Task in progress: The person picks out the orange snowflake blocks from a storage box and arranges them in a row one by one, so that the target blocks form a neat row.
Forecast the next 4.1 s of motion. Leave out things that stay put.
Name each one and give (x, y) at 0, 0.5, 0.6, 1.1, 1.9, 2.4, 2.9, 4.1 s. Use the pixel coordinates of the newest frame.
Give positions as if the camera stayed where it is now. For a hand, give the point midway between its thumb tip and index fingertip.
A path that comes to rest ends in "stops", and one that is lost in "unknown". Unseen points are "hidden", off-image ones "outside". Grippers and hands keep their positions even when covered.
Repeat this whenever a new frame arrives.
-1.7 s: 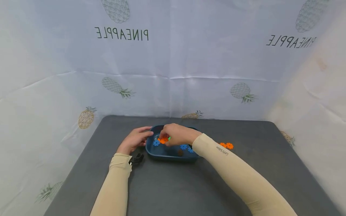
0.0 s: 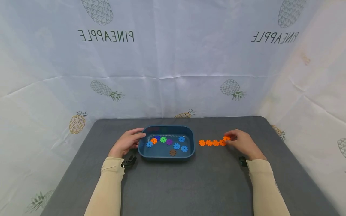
right hand: (226, 140) (229, 143) (229, 143) (229, 143) (210, 134) (179, 128) (158, 138) (150, 145)

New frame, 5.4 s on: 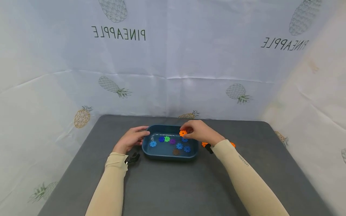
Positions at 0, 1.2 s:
orange snowflake block: (183, 133) (238, 141)
right hand: (182, 135) (238, 143)

